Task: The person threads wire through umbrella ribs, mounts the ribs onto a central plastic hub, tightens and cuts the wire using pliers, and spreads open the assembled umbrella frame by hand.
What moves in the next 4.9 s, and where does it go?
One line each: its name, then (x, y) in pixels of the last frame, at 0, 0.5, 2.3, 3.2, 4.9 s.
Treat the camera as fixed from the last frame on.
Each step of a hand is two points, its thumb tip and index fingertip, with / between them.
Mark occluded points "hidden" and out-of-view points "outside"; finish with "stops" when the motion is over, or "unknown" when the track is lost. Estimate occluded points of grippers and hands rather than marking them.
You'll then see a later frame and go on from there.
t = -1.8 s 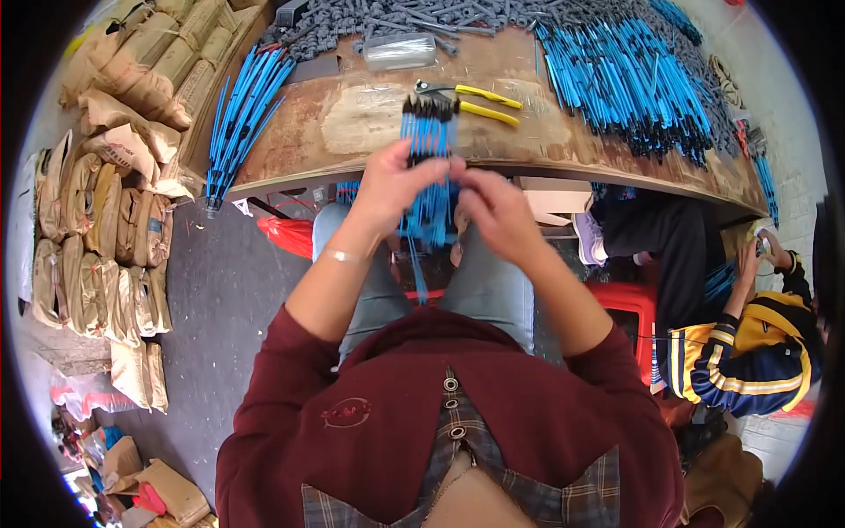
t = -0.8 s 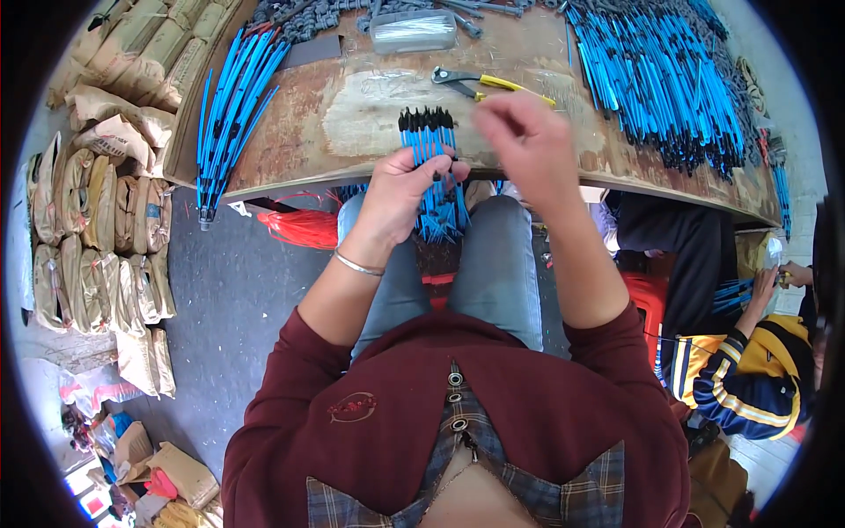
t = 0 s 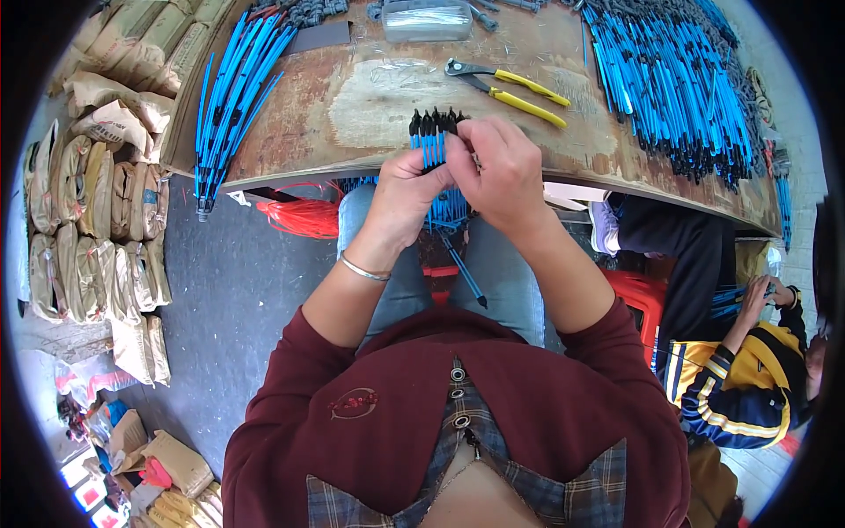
bundle of blue umbrella ribs: (442, 182) (442, 187) (420, 178) (425, 177) hidden
thin metal wire: hidden hidden (499, 44) (465, 128) (467, 148)
left hand: (457, 167)/(462, 153) (451, 172)/(460, 163) (434, 182)/(444, 171) (436, 165)/(445, 148) unknown
right hand: (455, 140)/(462, 133) (433, 142)/(429, 101) (478, 78)/(468, 96) (480, 139)/(471, 127) (502, 162)/(475, 139)

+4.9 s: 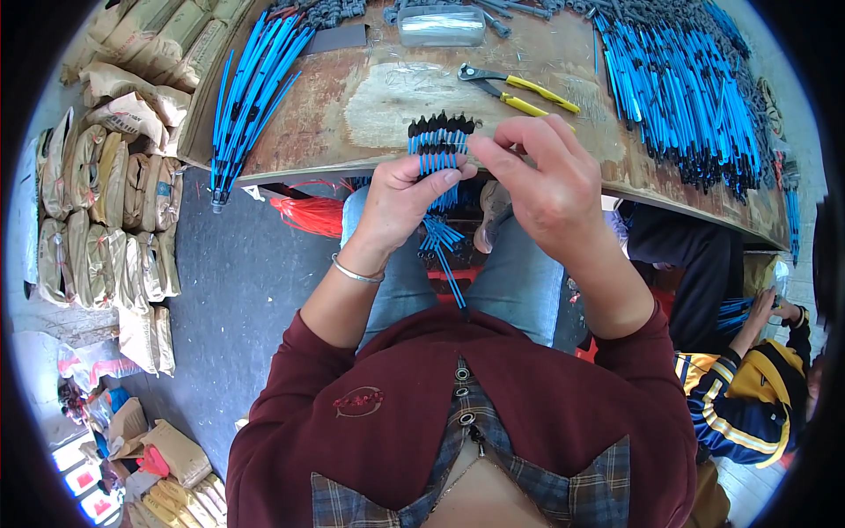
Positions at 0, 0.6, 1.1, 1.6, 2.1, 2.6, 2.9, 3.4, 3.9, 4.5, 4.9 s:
bundle of blue umbrella ribs: hidden (441, 181) (438, 183) (434, 185) (436, 183) (436, 183) (439, 182) (438, 186) (441, 191) (441, 198) (444, 207)
thin metal wire: (475, 149) (477, 143) (468, 143) (461, 145) (460, 142) (458, 143) (460, 141) (449, 143) (449, 147) (457, 179) (468, 198)
right hand: (509, 164)/(483, 141) (516, 161)/(490, 135) (505, 152)/(481, 136) (503, 144)/(473, 132) (493, 148)/(471, 131) (495, 149)/(473, 131) (485, 150)/(473, 134) (481, 137)/(463, 123) (476, 142)/(463, 127) (488, 4)/outside (455, 24)/(459, 24)

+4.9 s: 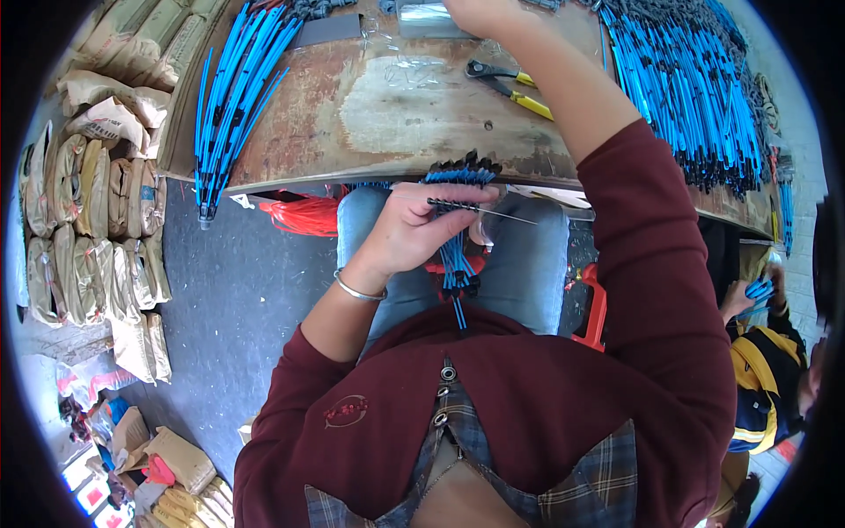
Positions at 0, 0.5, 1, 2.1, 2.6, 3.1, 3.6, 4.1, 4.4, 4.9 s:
bundle of blue umbrella ribs: (457, 219) (463, 212) (451, 211) (473, 228) (473, 227) (473, 226) (467, 223) (464, 222) (455, 222) (465, 223)
thin metal wire: (482, 210) (449, 184) (434, 186) (469, 207) (471, 205) (473, 204) (474, 199) (466, 197) (454, 197) (459, 202)
thin metal wire: hidden hidden hidden (560, 194) (554, 188) (554, 185) (544, 175) (528, 166) (527, 169) (535, 167)
left hand: (469, 215)/(485, 194) (475, 208)/(492, 186) (468, 208)/(483, 194) (486, 220)/(502, 201) unknown
right hand: (459, 15)/(463, 14) outside (555, 292)/(545, 290) (580, 214)/(579, 197) (577, 206)/(573, 191) (579, 207)/(574, 190) (566, 185)/(559, 171) (554, 170)/(543, 164) (542, 177)/(535, 168) (554, 177)/(554, 164)

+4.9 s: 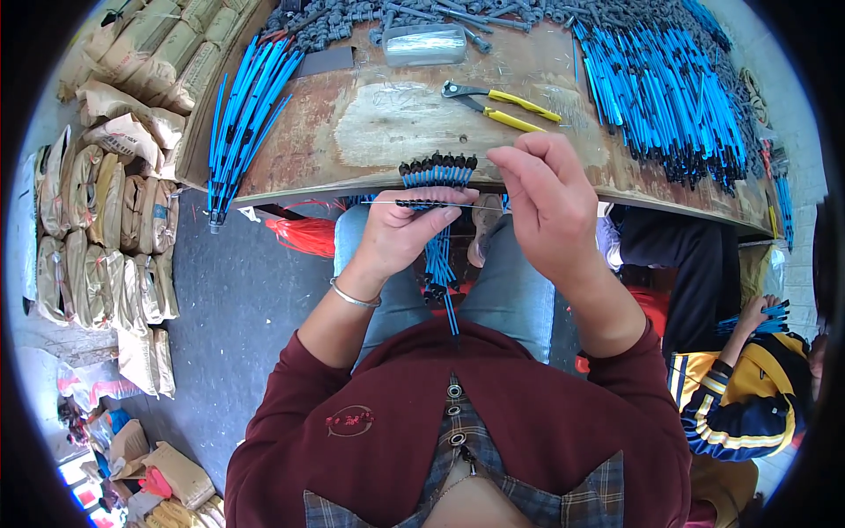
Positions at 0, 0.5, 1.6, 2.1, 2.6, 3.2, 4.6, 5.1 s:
bundle of blue umbrella ribs: (437, 220) (437, 218) (434, 222) (430, 225) (434, 224) (419, 227) (435, 227) (445, 229)
thin metal wire: (430, 202) (430, 197) (427, 199) (422, 204) (420, 206) (392, 207) (407, 207) (412, 202)
thin metal wire: (485, 158) (480, 155) (459, 159) (447, 163) (441, 164) (406, 170) (415, 171) (421, 172)
left hand: (454, 214)/(466, 198) (452, 210)/(464, 194) (451, 214)/(462, 198) (446, 216)/(457, 199) (451, 220)/(459, 202) (426, 219)/(434, 203) (445, 222)/(453, 209) (448, 222)/(455, 211)
right hand: (504, 166)/(500, 153) (500, 166)/(495, 151) (487, 173)/(462, 144) (478, 169)/(455, 154) (469, 171)/(448, 149) (430, 179)/(408, 156) (435, 182)/(424, 162) (439, 180)/(422, 159)

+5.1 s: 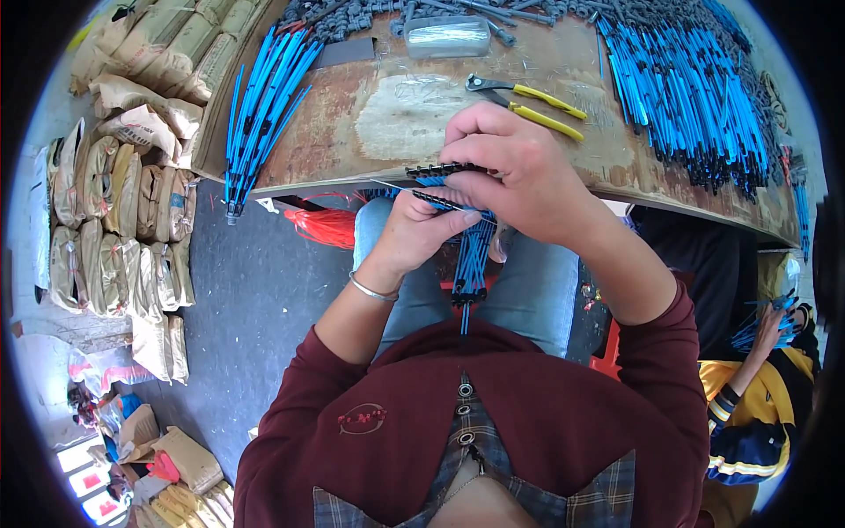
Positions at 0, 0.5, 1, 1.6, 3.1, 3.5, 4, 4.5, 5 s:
bundle of blue umbrella ribs: (469, 227) (456, 206) (459, 191) (457, 176) (453, 186) (453, 153) (443, 139) (442, 116) (441, 226)
thin metal wire: (436, 198) (432, 182) (438, 158) (435, 132) (419, 144) (404, 100) (396, 65) (418, 156) (442, 263)
thin metal wire: (446, 169) (444, 149) (450, 132) (444, 111) (439, 105) (441, 69) (430, 48) (449, 133) (467, 230)
left hand: (472, 219)/(480, 208) (469, 200)/(477, 190) (472, 187)/(482, 175) (470, 168)/(478, 157) (466, 173)/(478, 161) (463, 148)/(473, 133) (458, 131)/(465, 115) (444, 43)/(450, 37) (459, 220)/(478, 196)
right hand: (464, 177)/(448, 155) (542, 143)/(537, 128) (530, 131)/(530, 123) (520, 125)/(515, 108) (468, 421)/(393, 331) (564, 104)/(566, 78) (527, 92)/(535, 65) (555, 121)/(565, 97) (512, 185)/(511, 177)

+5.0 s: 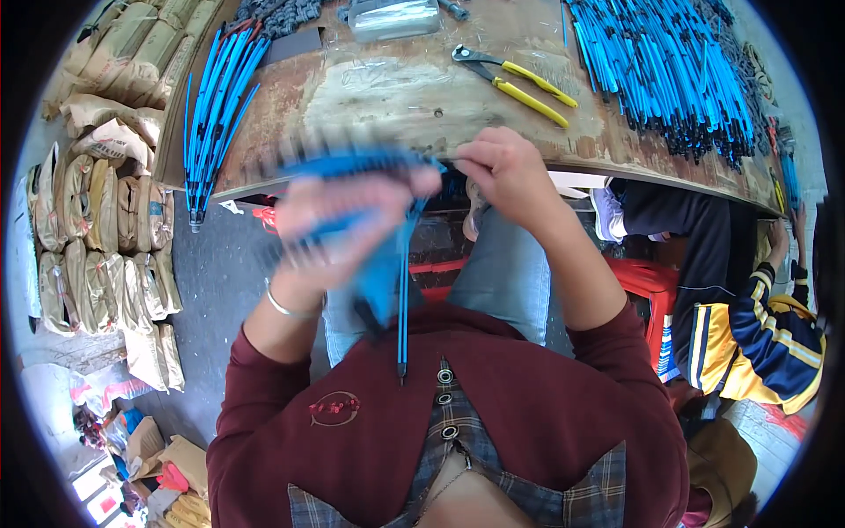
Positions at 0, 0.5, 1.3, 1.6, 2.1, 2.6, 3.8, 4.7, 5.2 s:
bundle of blue umbrella ribs: (370, 218) (418, 239) (410, 216) (416, 217) (419, 218) (418, 216) (403, 199) (396, 190) (411, 203)
thin metal wire: (378, 256) (411, 351) (402, 341) (396, 348) (393, 348) (394, 342) (381, 310) (378, 292) (393, 293)
thin metal wire: (403, 218) (428, 307) (426, 295) (422, 303) (414, 308) (415, 298) (398, 264) (391, 240) (417, 242)
thin metal wire: hidden hidden hidden hidden (497, 138) (492, 132) (448, 109) (420, 100) hidden
left hand: (389, 209)/(409, 181) (433, 267)/(454, 249) (417, 269)/(433, 249) (413, 261)/(429, 244) (426, 268)/(439, 245) (424, 262)/(440, 245) (410, 249)/(431, 230) (409, 230)/(428, 216) (415, 240)/(424, 230)
right hand: (466, 163)/(465, 155) (465, 152)/(464, 145) (404, 11)/(404, 13) (412, 3)/(414, 0) (520, 147)/(508, 134) (514, 141)/(502, 130) (475, 115)/(455, 107) (445, 103)/(426, 93) (461, 105)/(434, 105)

